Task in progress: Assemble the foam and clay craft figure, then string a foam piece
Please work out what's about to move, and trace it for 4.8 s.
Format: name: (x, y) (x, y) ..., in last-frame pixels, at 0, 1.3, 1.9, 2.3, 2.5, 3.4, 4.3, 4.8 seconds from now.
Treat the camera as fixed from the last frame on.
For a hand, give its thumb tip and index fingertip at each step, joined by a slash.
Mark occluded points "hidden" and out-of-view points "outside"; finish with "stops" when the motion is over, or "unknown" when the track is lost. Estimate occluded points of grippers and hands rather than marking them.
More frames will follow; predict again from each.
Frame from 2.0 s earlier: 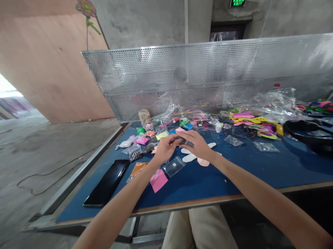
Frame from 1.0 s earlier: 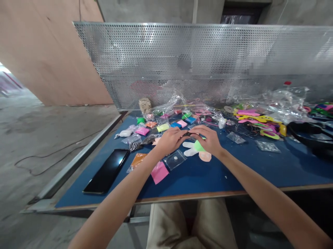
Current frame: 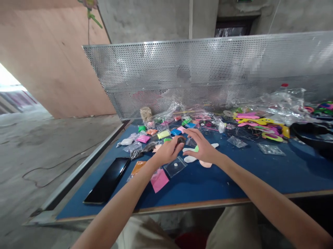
dark brown clay piece: (181, 140) (186, 148) (183, 143) (179, 141) (186, 143) (185, 144) (181, 144) (215, 136)
left hand: (184, 145)/(185, 141) (182, 140)/(191, 148) (185, 144)/(186, 138) (180, 137)/(182, 141) (185, 143)/(185, 148) (184, 142)/(187, 152) (190, 155)/(189, 141) (124, 173)/(109, 162)
right hand: (185, 154)/(183, 132) (186, 155)/(181, 143) (186, 153)/(183, 137) (185, 150)/(183, 132) (187, 150)/(183, 136) (182, 151)/(179, 134) (184, 152)/(178, 149) (210, 136)/(205, 135)

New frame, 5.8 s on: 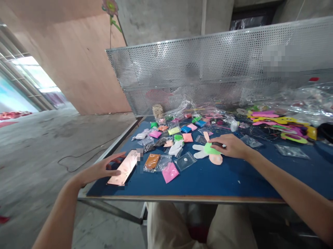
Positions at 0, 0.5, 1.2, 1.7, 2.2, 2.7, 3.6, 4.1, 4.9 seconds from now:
black smartphone: (124, 167) (124, 167) (124, 167) (124, 167) (141, 161) (163, 153) (187, 173) stops

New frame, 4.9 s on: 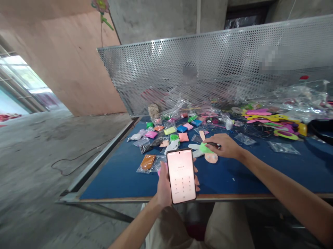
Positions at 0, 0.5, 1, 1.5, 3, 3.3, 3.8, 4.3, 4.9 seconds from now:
black smartphone: (181, 176) (143, 168) (116, 159) (121, 156) (173, 142) (179, 147) stops
dark brown clay piece: (213, 145) (212, 145) (212, 146) (210, 144) (193, 138) (196, 137) stops
left hand: (163, 159)/(193, 159) (133, 152)/(154, 153) (99, 148)/(126, 144) (105, 144)/(132, 140) (161, 130)/(178, 129) (168, 134)/(187, 135) (169, 134)/(186, 134) (169, 135)/(189, 137) (168, 135)/(185, 135)
right hand: (207, 146)/(204, 144) (207, 146)/(204, 145) (207, 147)/(203, 146) (206, 146)/(201, 146) (188, 139)/(185, 135) (190, 137)/(188, 135) (188, 142)/(188, 138) (188, 140)/(188, 138) (188, 150)/(186, 136)

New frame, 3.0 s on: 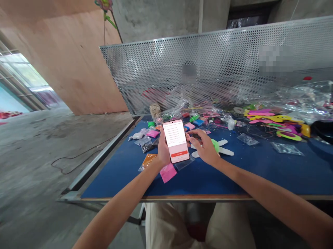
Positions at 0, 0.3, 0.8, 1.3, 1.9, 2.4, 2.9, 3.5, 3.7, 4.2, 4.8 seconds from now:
black smartphone: (176, 141) (183, 146) (184, 147) (184, 149) (183, 147) (183, 148) (183, 148) (183, 148) (183, 148) (168, 153) (121, 167)
dark brown clay piece: (196, 137) (199, 136) (200, 137) (200, 138) (199, 138) (200, 139) (201, 136) (202, 137) (202, 137) (211, 127) (216, 126)
left hand: (164, 129)/(181, 128) (171, 132)/(190, 134) (172, 133)/(189, 133) (173, 134)/(192, 136) (171, 133)/(188, 135) (170, 133)/(191, 135) (170, 134)/(191, 137) (170, 133)/(191, 136) (170, 133)/(191, 137) (158, 135)/(179, 139) (126, 152)/(123, 160)
right hand: (191, 139)/(189, 134) (193, 136)/(191, 134) (191, 141)/(192, 137) (191, 140)/(192, 137) (191, 149)/(189, 135) (193, 142)/(190, 134) (196, 137)/(192, 135) (196, 136)/(192, 136) (196, 136)/(192, 136) (207, 126)/(203, 124) (213, 126)/(207, 124)

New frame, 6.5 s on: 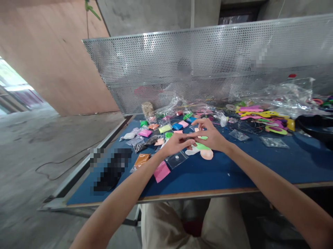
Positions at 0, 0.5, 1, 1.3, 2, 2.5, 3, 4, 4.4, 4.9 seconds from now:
dark brown clay piece: (194, 137) (190, 135) (187, 131) (193, 135) (192, 135) (191, 137) (188, 131) (194, 135) (195, 136) (194, 138)
left hand: (195, 141)/(198, 141) (190, 137)/(193, 139) (190, 132)/(190, 122) (193, 134)/(197, 130) (195, 138)/(197, 136) (193, 138)/(195, 138) (190, 132)/(194, 129) (193, 139)/(199, 131) (191, 136)/(199, 134) (197, 145)/(200, 137)
right hand: (195, 139)/(189, 137) (200, 132)/(193, 129) (194, 139)/(188, 126) (191, 136)/(184, 126) (190, 145)/(188, 120) (189, 143)/(184, 128) (192, 137)/(187, 124) (191, 139)/(186, 131) (190, 141)/(185, 132) (190, 140)/(186, 137)

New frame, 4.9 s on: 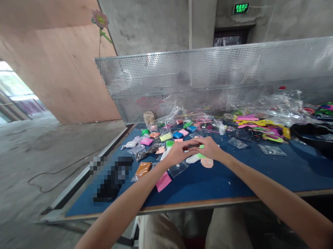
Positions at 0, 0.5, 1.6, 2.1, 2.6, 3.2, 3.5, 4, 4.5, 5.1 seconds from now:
dark brown clay piece: (195, 146) (196, 147) (198, 147) (191, 142) (192, 142) (194, 135) (193, 136) stops
left hand: (198, 152)/(200, 145) (198, 152)/(201, 145) (196, 153)/(200, 142) (193, 146)/(194, 140) (192, 145)/(189, 150) (191, 141)/(196, 137) (190, 139)/(191, 137) (188, 137)/(187, 133) (193, 144)/(192, 136) (191, 141)/(190, 136)
right hand: (191, 148)/(187, 145) (194, 149)/(187, 146) (195, 146)/(193, 137) (194, 147)/(192, 134) (193, 145)/(189, 140) (203, 132)/(200, 133) (200, 135)/(199, 128) (197, 138)/(195, 138) (197, 137)/(196, 138) (195, 140)/(195, 133)

